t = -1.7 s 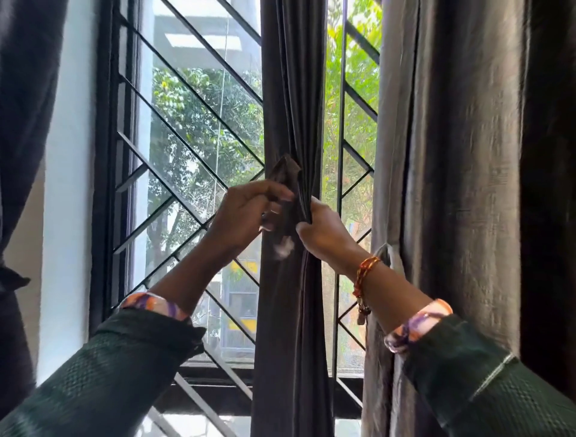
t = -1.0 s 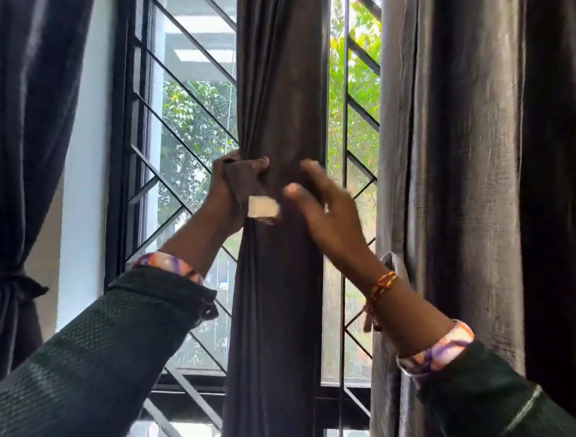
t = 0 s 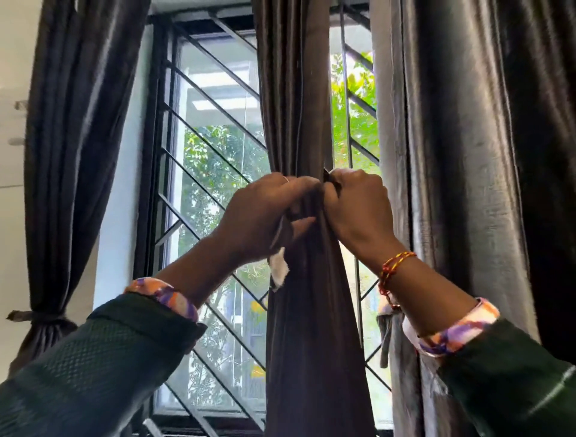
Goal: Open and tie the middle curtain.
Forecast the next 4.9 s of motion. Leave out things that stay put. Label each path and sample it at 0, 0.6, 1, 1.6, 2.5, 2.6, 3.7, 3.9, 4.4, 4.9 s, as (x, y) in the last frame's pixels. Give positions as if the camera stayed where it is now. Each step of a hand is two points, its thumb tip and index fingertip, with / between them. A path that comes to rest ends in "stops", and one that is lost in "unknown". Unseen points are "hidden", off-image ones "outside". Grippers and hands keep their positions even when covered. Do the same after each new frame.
dark brown curtain with attached tie: (304, 212) (290, 193) (264, 184) (258, 179) (258, 177) (255, 183) (239, 210) (239, 209) (258, 207) (243, 213)
left hand: (317, 213)/(318, 185) (278, 201)/(285, 210) (201, 172)/(197, 178) (214, 156)/(195, 131) (223, 160)/(242, 119) (207, 151)/(231, 134) (243, 164)/(214, 178) (231, 170)/(224, 191) (218, 187)/(220, 196) (202, 203)/(197, 208)
right hand: (329, 175)/(330, 185) (280, 159)/(296, 177) (192, 112)/(205, 123) (195, 166)/(185, 148) (238, 152)/(234, 145) (238, 156)/(238, 135) (204, 204)/(219, 192) (195, 223)/(194, 212) (246, 212)/(247, 208) (263, 229)/(259, 228)

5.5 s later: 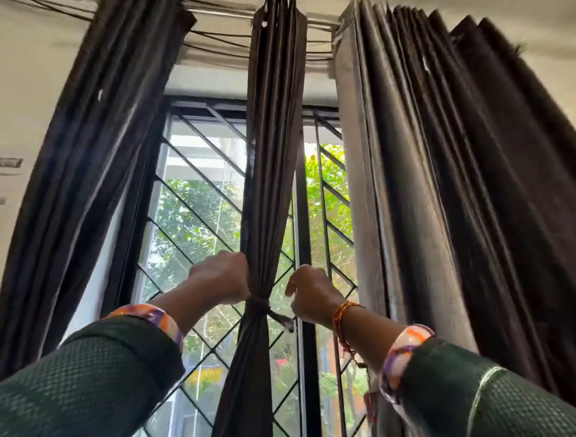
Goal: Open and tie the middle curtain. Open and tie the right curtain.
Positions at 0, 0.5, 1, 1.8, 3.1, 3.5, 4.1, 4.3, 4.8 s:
dark brown curtain with attached tie: (261, 275) (261, 275) (261, 275) (261, 275) (288, 208) (223, 190) (143, 168) (159, 179) (219, 149)
silver-grey curtain with attached tie: (403, 234) (403, 234) (446, 217) (398, 215) (380, 199) stops
left hand: (246, 286)/(244, 282) (369, 219)/(350, 217) (444, 199)/(407, 189) (408, 208)/(391, 214) (288, 206)/(268, 196) (207, 185)/(204, 183) (128, 177)/(124, 173) (158, 190)/(152, 185) (236, 172)/(223, 147)
right hand: (300, 296)/(290, 290) (407, 215)/(397, 215) (487, 230)/(476, 223) (424, 236)/(423, 235) (283, 236)/(297, 202) (208, 227)/(221, 188) (120, 219)/(132, 181) (148, 228)/(168, 190) (247, 205)/(266, 174)

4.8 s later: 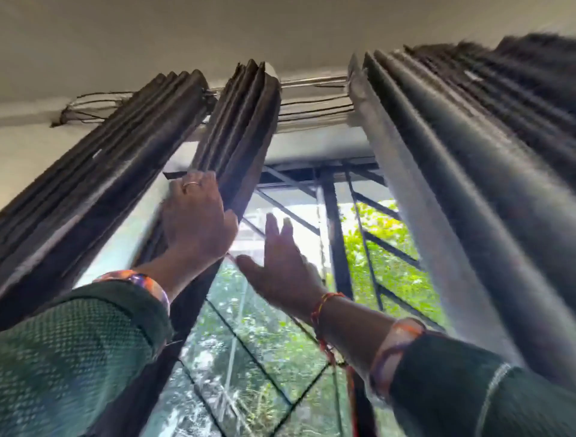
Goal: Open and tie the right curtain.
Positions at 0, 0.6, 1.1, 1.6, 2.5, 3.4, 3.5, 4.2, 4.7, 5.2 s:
silver-grey curtain with attached tie: (468, 230) (537, 218) (532, 241) (551, 250) (361, 246) (355, 247) (391, 244) (563, 235) outside outside
left hand: (225, 209)/(205, 176) (539, 196)/(437, 169) (484, 242)/(493, 245) (552, 239)/(465, 212) (347, 226)/(333, 227) (354, 231)/(346, 244) (389, 235)/(383, 243) (526, 204)/(506, 204) outside unknown
right hand: (237, 254)/(268, 208) outside outside outside (349, 253)/(341, 240) (350, 277)/(331, 252) (406, 281)/(373, 249) outside/(540, 223) outside unknown

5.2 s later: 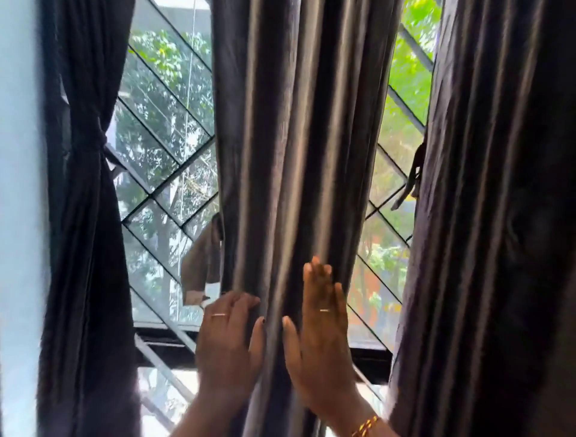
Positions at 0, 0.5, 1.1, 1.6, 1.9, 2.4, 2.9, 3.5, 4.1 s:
silver-grey curtain with attached tie: (292, 207) (259, 264) (285, 287) (303, 310) (288, 321) (234, 388) (243, 425) (262, 367) (251, 404)
left hand: (260, 315)/(255, 295) (203, 326)/(191, 305) (244, 323)/(239, 300) (279, 338)/(276, 321) (266, 338)/(258, 338) outside/(163, 424) outside (116, 412)/(118, 423) outside
right hand: (285, 315)/(310, 257) (208, 353)/(194, 309) (251, 338)/(277, 307) (283, 421)/(274, 374) outside/(289, 386) outside outside (253, 379)/(266, 381) outside

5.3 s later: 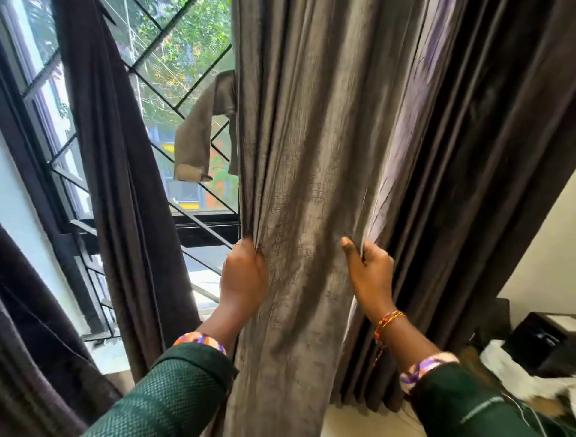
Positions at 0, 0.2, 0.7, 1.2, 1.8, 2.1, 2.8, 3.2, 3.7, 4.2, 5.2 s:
silver-grey curtain with attached tie: (306, 207) (299, 213) (308, 221) (310, 218) (326, 147) (338, 123) (375, 62) (418, 17) (398, 7) outside outside
left hand: (251, 248)/(252, 254) (268, 254)/(270, 262) (321, 261)/(302, 269) (300, 262)/(266, 215) (276, 171)/(267, 148) (335, 86)/(299, 32) (325, 55)/(348, 66) (388, 42)/(409, 31) (343, 29)/(314, 10) (492, 33)/outside outside
right hand: (346, 238)/(350, 258) (325, 267)/(323, 232) (289, 316)/(280, 311) (303, 261)/(300, 241) (321, 174)/(308, 151) (314, 166)/(312, 159) (407, 100)/(384, 144) (438, 83)/(420, 91) (442, 54)/(448, 57) (488, 17)/(494, 14) outside

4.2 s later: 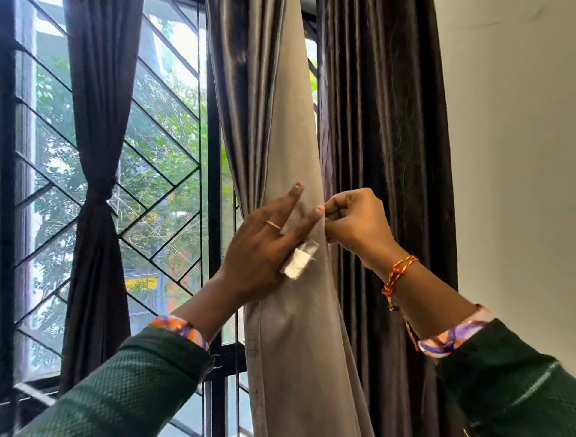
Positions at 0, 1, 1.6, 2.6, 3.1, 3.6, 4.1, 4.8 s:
silver-grey curtain with attached tie: (286, 221) (250, 224) (234, 229) (220, 228) (234, 244) (239, 244) (243, 239) (254, 229)
left hand: (309, 239)/(317, 203) (264, 222)/(267, 212) (228, 218)/(232, 214) (212, 226)/(208, 221) (243, 241)/(239, 238) (228, 244)/(237, 235) (206, 229)/(209, 217) (299, 249)/(300, 247)
right hand: (316, 225)/(317, 225) (260, 188)/(264, 192) (252, 227)/(256, 224) (239, 219)/(237, 214) (225, 265)/(236, 267) (238, 250)/(242, 258) (271, 245)/(268, 257) (315, 254)/(316, 266)

